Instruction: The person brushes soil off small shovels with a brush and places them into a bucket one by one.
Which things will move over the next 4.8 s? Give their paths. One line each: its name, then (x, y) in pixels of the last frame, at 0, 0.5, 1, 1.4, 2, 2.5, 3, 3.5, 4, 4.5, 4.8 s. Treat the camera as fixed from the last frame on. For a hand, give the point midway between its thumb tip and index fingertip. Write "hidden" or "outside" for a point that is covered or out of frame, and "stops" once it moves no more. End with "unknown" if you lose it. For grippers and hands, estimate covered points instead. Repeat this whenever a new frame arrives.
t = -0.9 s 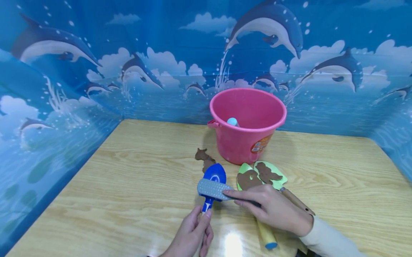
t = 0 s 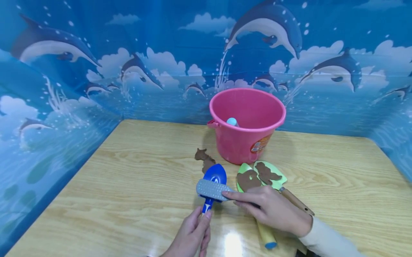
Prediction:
blue shovel with wooden handle: (209, 201) (210, 199) (210, 200) (209, 199) (210, 200) (212, 200) (213, 201) (212, 203) (212, 202) (212, 201) (209, 183)
gray-blue brush: (224, 193) (237, 170) (229, 183) (239, 167) (233, 176) (228, 185) (241, 167) (224, 192) (231, 182) (248, 170) (257, 186)
left hand: (213, 218) (213, 217) (213, 217) (213, 217) (214, 216) (214, 218) (215, 219) (215, 219) (215, 218) (214, 217) (210, 201)
right hand: (232, 199) (240, 181) (234, 190) (241, 179) (239, 183) (235, 189) (245, 175) (232, 197) (236, 188) (252, 177) (263, 191)

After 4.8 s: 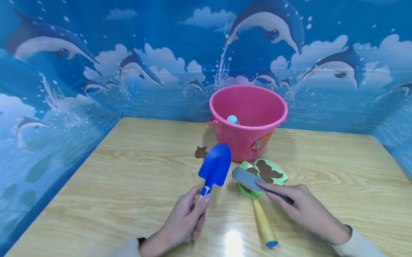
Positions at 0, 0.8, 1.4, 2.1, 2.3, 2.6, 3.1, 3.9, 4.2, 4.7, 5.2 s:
blue shovel with wooden handle: (209, 182) (231, 118) (244, 111) (256, 126) hidden hidden hidden (239, 122) stops
gray-blue brush: (258, 185) (276, 202) (275, 202) (276, 203) (276, 203) (276, 202) (285, 190) (289, 187) (289, 187) (280, 184) (241, 187)
green shovel with yellow handle: (256, 201) (256, 201) (256, 201) (256, 201) (256, 201) (256, 201) (256, 201) (252, 202) (248, 201) (221, 205) (223, 219)
brown clump of clay soil: (251, 172) (251, 172) (251, 172) (251, 172) (251, 172) (251, 172) (251, 172) (252, 181) (254, 182) (232, 183) (230, 200)
left hand: (211, 200) (222, 133) (237, 117) (252, 118) (252, 118) (253, 118) (260, 129) (251, 219) (247, 215) (231, 220) (230, 236)
right hand: (264, 190) (281, 207) (282, 208) (282, 208) (281, 208) (282, 207) (290, 196) (293, 193) (294, 193) (285, 191) (245, 196)

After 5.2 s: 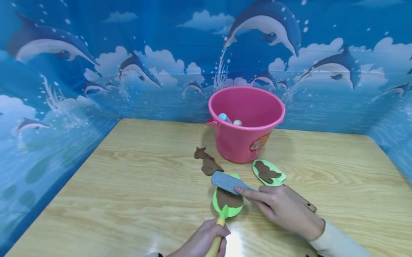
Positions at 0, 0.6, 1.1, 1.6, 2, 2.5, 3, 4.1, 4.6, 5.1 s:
gray-blue brush: (239, 187) (240, 181) (245, 178) (237, 192) (237, 190) (238, 189) (238, 189) (235, 199) (234, 200) (239, 186)
brown clump of clay soil: (229, 199) (226, 195) (224, 191) (226, 182) (221, 198) (221, 197) (220, 196) (224, 184) (224, 183) (223, 194)
right hand: (244, 195) (246, 191) (248, 188) (243, 202) (245, 199) (245, 202) (245, 201) (242, 209) (243, 207) (244, 200)

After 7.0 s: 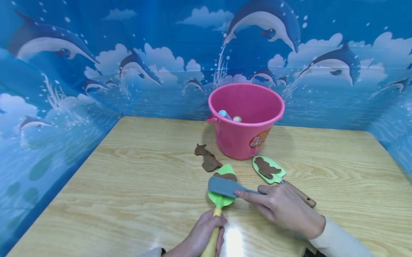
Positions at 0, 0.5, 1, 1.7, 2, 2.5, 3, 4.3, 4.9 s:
gray-blue brush: (236, 190) (239, 182) (240, 182) (237, 189) (241, 181) (239, 186) (237, 190) (242, 179) (246, 173)
brown clump of clay soil: (227, 177) (227, 191) (230, 190) (225, 177) (234, 190) (227, 175) (227, 176) hidden (233, 179)
right hand: (243, 199) (245, 194) (246, 191) (244, 199) (247, 191) (245, 196) (245, 200) (247, 191) (250, 183)

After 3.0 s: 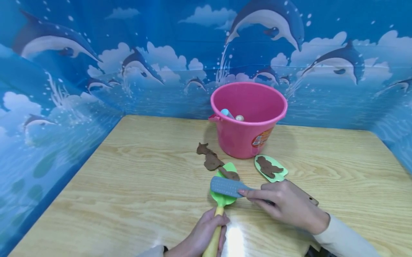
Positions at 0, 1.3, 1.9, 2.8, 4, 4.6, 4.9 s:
gray-blue brush: (239, 189) (245, 178) (248, 172) (252, 167) (249, 170) (245, 177) (239, 188)
brown clump of clay soil: (230, 175) hidden (236, 179) (234, 171) (248, 177) stops
right hand: (247, 199) (249, 190) (252, 183) (256, 177) (254, 179) (248, 187) (246, 194)

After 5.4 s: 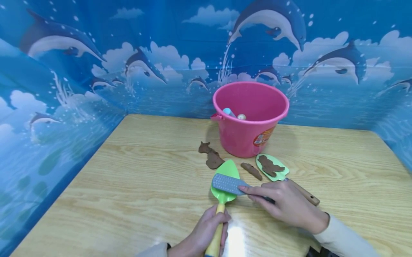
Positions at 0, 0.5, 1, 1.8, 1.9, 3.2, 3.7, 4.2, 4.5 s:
gray-blue brush: (239, 187) (243, 181) (240, 187) (248, 175) (249, 171) (239, 191) (243, 182) (240, 187) (240, 189)
right hand: (246, 195) (247, 189) (246, 193) (251, 184) (252, 181) (247, 197) (248, 192) (247, 195) (246, 197)

